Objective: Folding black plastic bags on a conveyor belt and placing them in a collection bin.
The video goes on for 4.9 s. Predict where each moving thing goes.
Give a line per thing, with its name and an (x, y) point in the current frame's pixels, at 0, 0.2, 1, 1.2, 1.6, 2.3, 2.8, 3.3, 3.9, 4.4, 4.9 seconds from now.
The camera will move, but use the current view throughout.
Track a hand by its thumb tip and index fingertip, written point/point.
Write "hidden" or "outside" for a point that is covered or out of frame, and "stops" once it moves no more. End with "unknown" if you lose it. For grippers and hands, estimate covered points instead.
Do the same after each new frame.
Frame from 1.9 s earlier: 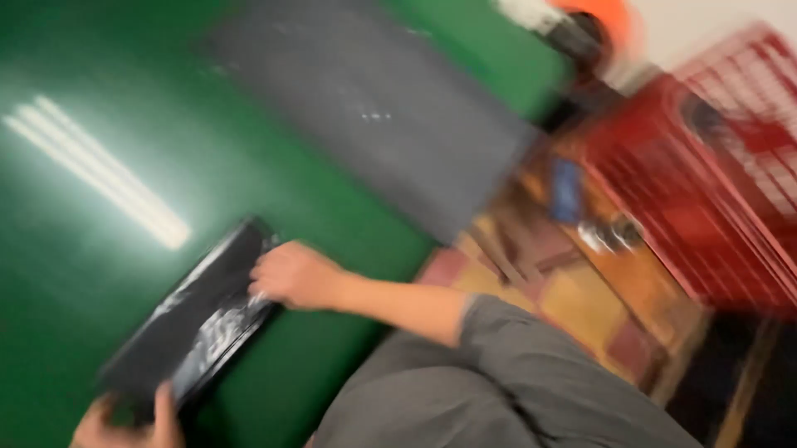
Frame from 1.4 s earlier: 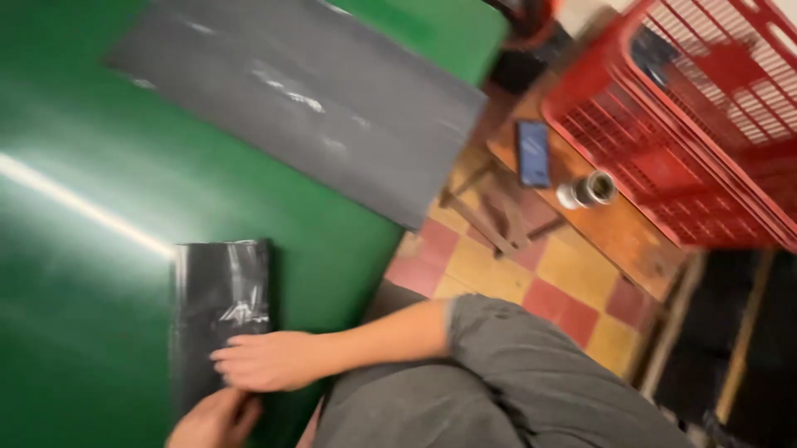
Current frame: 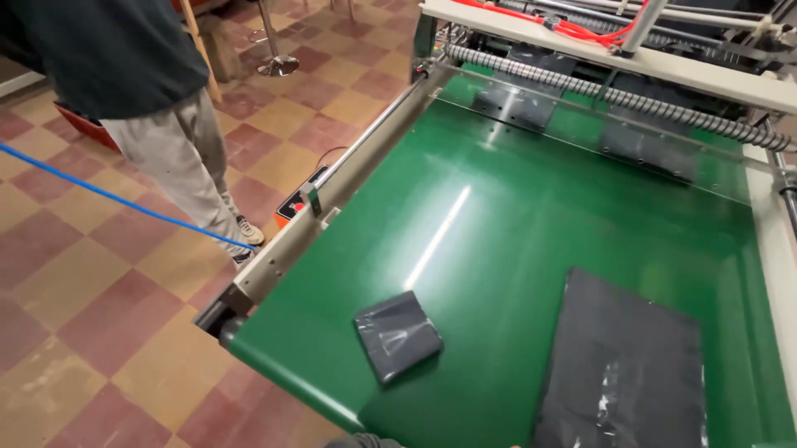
black plastic bag: (626, 367) (626, 367) (601, 332) (605, 326) (586, 368) (588, 351) (604, 376) (597, 425) (597, 392) (591, 414) (610, 396)
left hand: outside/(514, 431) outside (555, 284)/(554, 264) (592, 345)/(594, 328) (527, 279)/(553, 305) (529, 310)/(528, 286) (534, 382)/(530, 377) (394, 220)/(387, 213) (582, 329)/(586, 356) (586, 375)/(568, 364) (573, 389)/(566, 376)

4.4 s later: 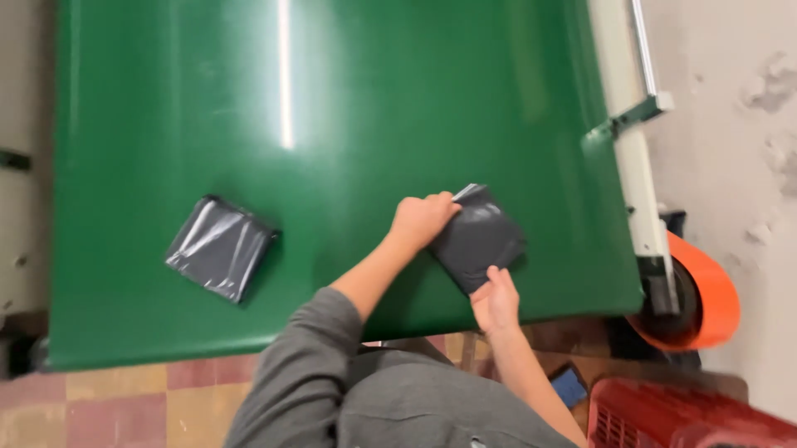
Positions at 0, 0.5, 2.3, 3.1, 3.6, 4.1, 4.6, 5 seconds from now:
black plastic bag: (477, 239) (480, 233) (704, 369) hidden hidden hidden hidden hidden
black plastic bag: hidden hidden (215, 37) (219, 212) (185, 238) (245, 190) (237, 167) (219, 192)
left hand: (460, 210)/(442, 207) (423, 258)/(414, 248) (331, 390)/(321, 371) (201, 316)/(184, 297) (157, 351)/(154, 336) (175, 198)/(177, 204) (226, 166)/(231, 155) (133, 157)/(186, 162)
right hand: (492, 267)/(492, 270) (480, 261)/(486, 240) (756, 360)/(751, 356) (315, 369)/(293, 331) (291, 327)/(291, 313) (282, 126)/(285, 116) (281, 121)/(279, 104) (275, 219)/(265, 215)

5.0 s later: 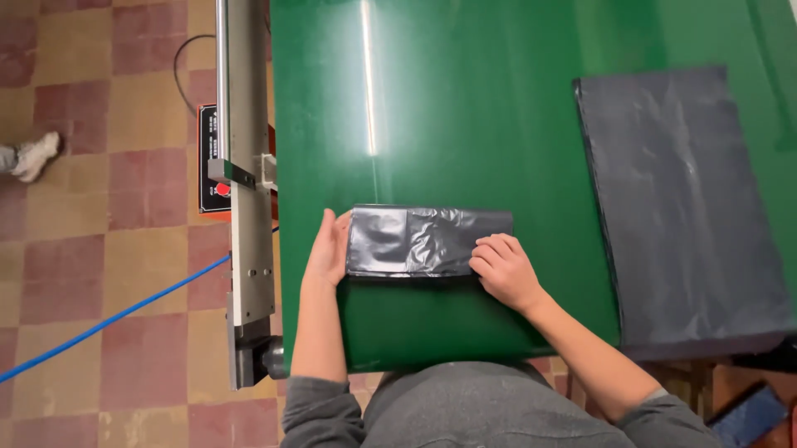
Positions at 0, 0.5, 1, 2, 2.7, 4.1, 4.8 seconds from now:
black plastic bag: (428, 243) (416, 257) (421, 264) (451, 256) stops
black plastic bag: (679, 209) (679, 209) (679, 209) (644, 191) (630, 165) (629, 183) (628, 203)
left hand: (327, 210)/(363, 208) (416, 243)/(408, 208) (394, 309)/(389, 302) (600, 329)/(640, 315) (585, 133)/(575, 133) (587, 231)/(587, 206) (618, 167)/(593, 192)
right hand: (479, 265)/(474, 263) (391, 264)/(411, 216) (401, 324)/(397, 289) (618, 336)/(611, 318) (720, 152)/(737, 131) (699, 206)/(693, 193) (641, 242)/(637, 247)

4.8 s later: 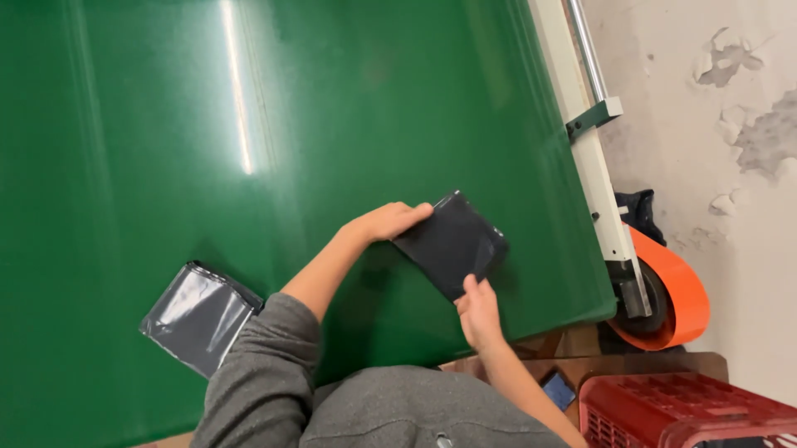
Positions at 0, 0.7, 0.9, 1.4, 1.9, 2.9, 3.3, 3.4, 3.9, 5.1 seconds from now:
black plastic bag: (199, 317) (199, 317) (253, 329) hidden hidden hidden hidden hidden hidden hidden
black plastic bag: (451, 244) (312, 307) (271, 313) (279, 374) outside outside outside (673, 443) hidden hidden
black plastic bag: hidden hidden hidden hidden hidden hidden hidden hidden (142, 176) (115, 389)
left hand: (429, 210)/(413, 233) (289, 295)/(278, 268) (263, 282)/(247, 261) (276, 309)/(267, 295) (392, 380)/(400, 363) outside outside outside outside outside
right hand: (465, 282)/(463, 287) (342, 320)/(352, 293) (295, 327)/(309, 300) (283, 362)/(315, 300) outside outside/(668, 447) (609, 432)/(634, 407) (612, 426)/(637, 403) outside (280, 434)/(275, 423)

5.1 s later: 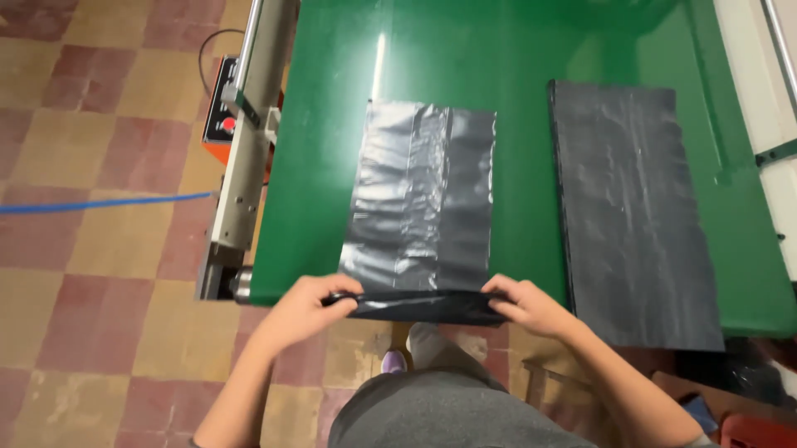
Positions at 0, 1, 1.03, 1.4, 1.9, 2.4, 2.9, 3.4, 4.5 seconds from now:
black plastic bag: (421, 214) (421, 153) (422, 153) (412, 169) (413, 175) (451, 206) (480, 164) stops
black plastic bag: (633, 214) (633, 214) (633, 214) (633, 214) (633, 214) (633, 214) (633, 214) (580, 175) (561, 176)
left hand: (351, 298)/(358, 285) (418, 156)/(411, 149) (425, 159)/(418, 154) (339, 145)/(370, 163) (367, 226)/(365, 220) (431, 186)/(417, 191) (535, 269)/(564, 245) (586, 245)/(590, 238) (483, 130)/(517, 140)
right hand: (491, 300)/(486, 291) (461, 130)/(464, 118) (461, 127)/(463, 116) (455, 208)/(451, 199) (422, 233)/(415, 206) (461, 240)/(456, 233) (585, 296)/(604, 263) (686, 279)/(671, 256) (636, 164)/(633, 151)

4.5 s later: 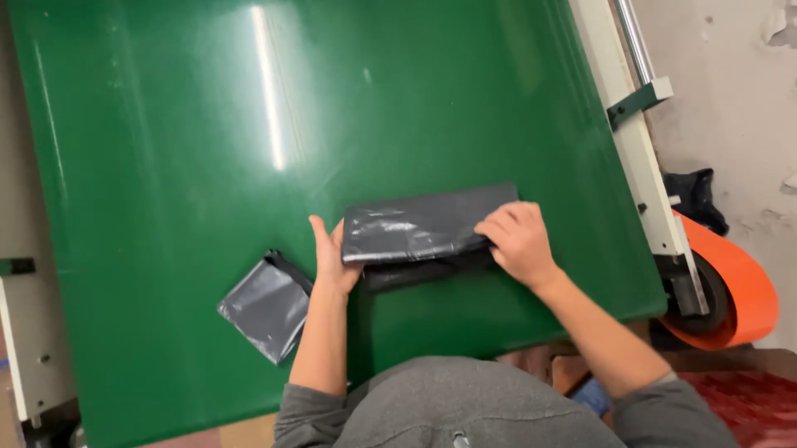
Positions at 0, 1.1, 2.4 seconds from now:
black plastic bag: (267, 306) (267, 306) (280, 328)
black plastic bag: (430, 231) (461, 238) (329, 279)
left hand: (314, 213)/(365, 205) (430, 212)/(422, 232) (293, 266)/(278, 254)
right hand: (490, 234)/(480, 225) (483, 270)/(478, 266) (332, 310)/(347, 281)

